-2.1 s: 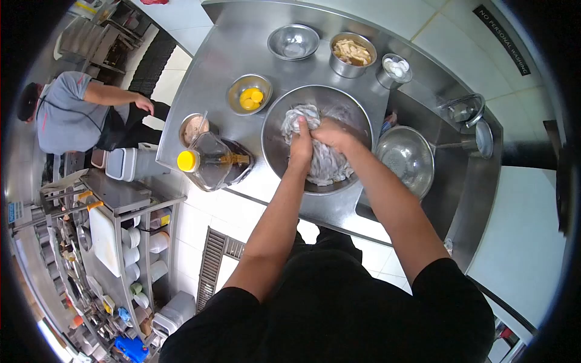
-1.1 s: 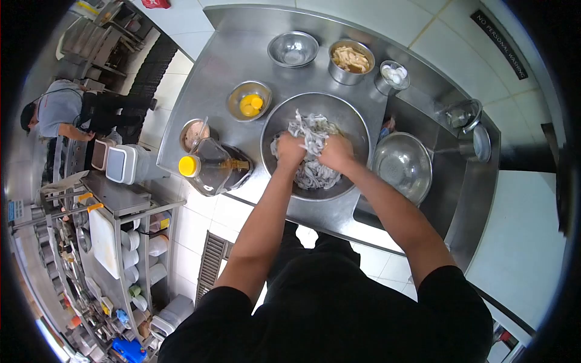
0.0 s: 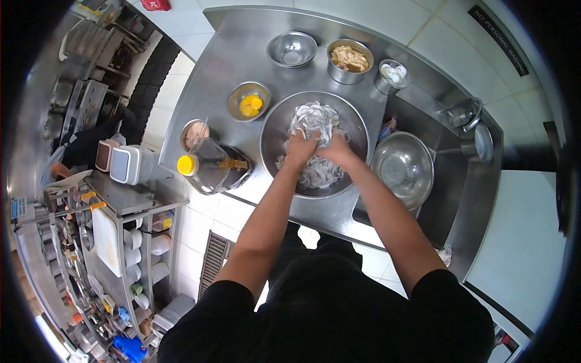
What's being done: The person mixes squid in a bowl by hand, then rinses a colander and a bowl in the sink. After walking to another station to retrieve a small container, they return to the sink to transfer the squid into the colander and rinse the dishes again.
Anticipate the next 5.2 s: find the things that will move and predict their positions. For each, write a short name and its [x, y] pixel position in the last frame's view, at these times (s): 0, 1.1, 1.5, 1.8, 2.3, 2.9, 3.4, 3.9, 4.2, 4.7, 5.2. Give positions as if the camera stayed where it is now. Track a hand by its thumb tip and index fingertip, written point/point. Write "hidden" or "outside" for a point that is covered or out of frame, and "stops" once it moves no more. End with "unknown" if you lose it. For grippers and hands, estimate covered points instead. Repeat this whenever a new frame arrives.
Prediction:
raw squid pieces: [314, 141] [315, 156] [312, 139] [315, 151] [311, 146] [316, 137] [313, 144] [316, 151] [313, 141] [312, 153] [310, 140]
left hand: [319, 134]/[299, 127] [294, 118]/[295, 136] [317, 139]/[301, 141] [303, 129]/[302, 145] [308, 122]/[303, 136] [323, 138]/[309, 143] [302, 131]/[288, 125] [295, 120]/[301, 136] [309, 127]/[298, 121] [300, 119]/[299, 125] [318, 137]/[309, 155]
right hand: [317, 149]/[324, 131] [302, 135]/[300, 131] [313, 156]/[318, 141] [307, 143]/[308, 137] [307, 139]/[307, 134] [315, 156]/[321, 143] [322, 141]/[323, 125] [306, 134]/[307, 130] [324, 129]/[326, 111] [306, 134]/[306, 129] [313, 153]/[315, 143]

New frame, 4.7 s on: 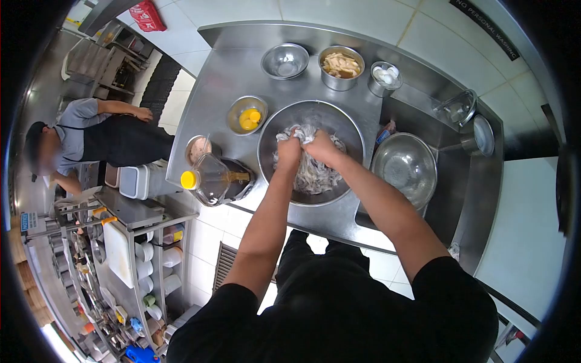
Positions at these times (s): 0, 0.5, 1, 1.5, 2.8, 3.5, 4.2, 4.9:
raw squid pieces: [310, 162] [307, 149] [307, 150] [314, 162] [310, 156] [308, 162] [314, 169] [312, 166]
left hand: [296, 129]/[297, 135] [314, 146]/[308, 163] [299, 139]/[287, 133] [294, 133]/[294, 152] [317, 163]/[299, 164] [300, 149]/[291, 147] [305, 143]/[301, 153] [309, 148]/[298, 152]
right hand: [302, 144]/[302, 139] [310, 161]/[313, 151] [320, 141]/[319, 122] [307, 138]/[310, 137] [313, 176]/[328, 158] [319, 161]/[320, 146] [316, 152]/[322, 143] [314, 163]/[320, 157]

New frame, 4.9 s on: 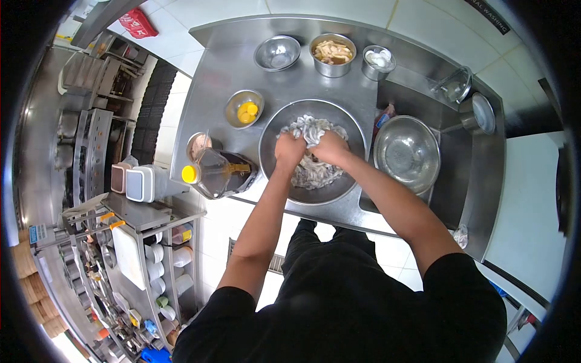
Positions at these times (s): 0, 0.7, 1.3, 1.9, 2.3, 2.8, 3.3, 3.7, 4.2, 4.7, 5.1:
raw squid pieces: [311, 152] [311, 150] [313, 157] [310, 149] [312, 148] [314, 153] [311, 152] [310, 145] [313, 167] [315, 161] [314, 159]
left hand: [306, 135]/[296, 140] [302, 127]/[297, 134] [293, 161]/[293, 165] [312, 155]/[297, 153] [305, 138]/[304, 152] [305, 139]/[295, 136] [305, 154]/[301, 151] [312, 143]/[308, 154] [302, 137]/[296, 139] [307, 160]/[303, 145] [312, 157]/[304, 144]
right hand: [313, 150]/[319, 144] [306, 131]/[299, 133] [300, 145]/[297, 119] [323, 166]/[325, 146] [306, 157]/[305, 154] [318, 143]/[317, 122] [322, 161]/[322, 149] [313, 156]/[312, 148] [310, 145]/[316, 131] [321, 153]/[326, 142] [319, 149]/[323, 138]

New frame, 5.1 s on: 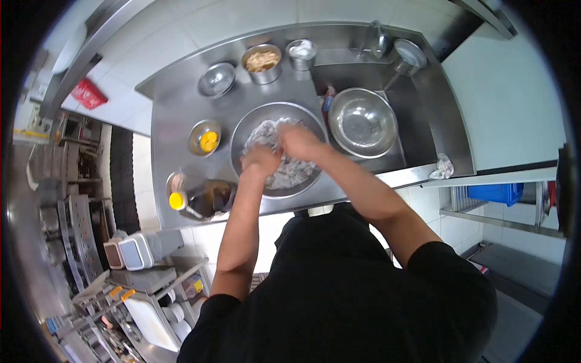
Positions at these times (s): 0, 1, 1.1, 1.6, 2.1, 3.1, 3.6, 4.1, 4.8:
steel colander: [362, 123] [362, 123] [362, 123] [362, 123] [362, 123] [366, 119] [365, 120] [365, 120] [387, 114]
left hand: [276, 147]/[266, 141] [376, 105]/[367, 99] [382, 95]/[370, 93] [356, 65]/[362, 64] [358, 70]/[365, 73] [367, 136]/[357, 135] [359, 141]/[344, 142] [305, 170]/[308, 169] [300, 182]/[302, 179]
right hand: [278, 138]/[278, 128] [374, 79]/[376, 65] [372, 78]/[374, 67] [364, 61]/[356, 63] [367, 63]/[358, 70] [363, 73]/[366, 75] [368, 56]/[368, 58] [394, 119]/[402, 119] [416, 126]/[419, 114]

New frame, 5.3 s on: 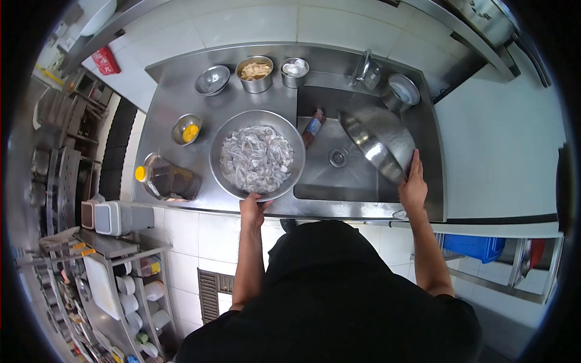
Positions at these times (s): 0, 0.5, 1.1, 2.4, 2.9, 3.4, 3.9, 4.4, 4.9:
raw squid pieces: [256, 160] [290, 146] [345, 166] [309, 139] [249, 145] [239, 141] stops
large steel mixing bowl: [257, 155] [283, 137] [333, 132] [235, 150] [232, 196] [262, 162] [292, 132] stops
steel colander: [379, 143] [349, 169] [344, 175] [310, 136] [253, 139] [239, 133] stops
oil bottle with yellow cap: [168, 181] [168, 181] [168, 181] [168, 181] [168, 181] [168, 181] [168, 181] [174, 178] [177, 254]
left hand: [258, 194]/[260, 191] [263, 179]/[264, 168] [305, 151]/[308, 115] [241, 164]/[246, 165] [217, 176]/[226, 170] [227, 252]/[234, 251] [299, 307]/[300, 308] [289, 339]/[292, 337] [277, 341]/[281, 339]
right hand: [407, 177]/[419, 150] [367, 200]/[371, 193] [364, 201]/[362, 198] [348, 175]/[344, 170] [294, 150]/[294, 145] [321, 161]/[320, 165] [260, 228]/[262, 217] [156, 202]/[167, 198] [160, 288]/[166, 279]

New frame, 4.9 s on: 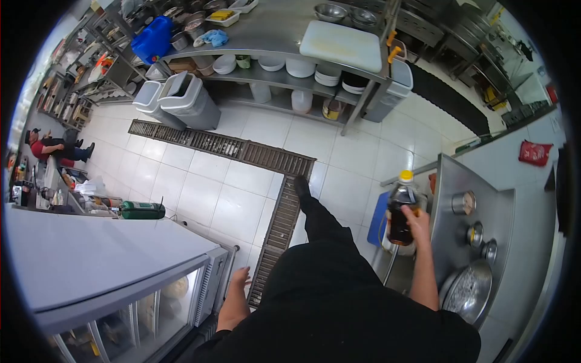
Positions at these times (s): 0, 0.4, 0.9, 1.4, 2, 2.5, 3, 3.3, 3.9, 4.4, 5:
oil bottle with yellow cap: [403, 211] [306, 145] [276, 97] hidden hidden hidden hidden hidden hidden hidden hidden
small steel container of pink seasoning: [464, 202] [464, 202] hidden hidden [465, 206] [458, 214] [425, 140] [323, 68] [174, 15] [134, 7] hidden
left hand: [249, 267]/[248, 268] [241, 208]/[238, 211] [247, 237]/[245, 245] [232, 202]/[232, 206] [211, 204]/[211, 206] [212, 197]/[208, 197] [210, 186]/[208, 193] [202, 156]/[200, 162] [164, 144]/[166, 150] [149, 146]/[151, 151] [136, 128]/[138, 130]
right hand: [405, 207]/[407, 213] [301, 135]/[303, 142] [276, 87]/[278, 87] [307, 156]/[310, 159] [459, 213]/[467, 212] [457, 205]/[461, 210] [414, 127]/[424, 124] [308, 67]/[314, 66] [160, 18]/[165, 15] [129, 7]/[134, 5] outside

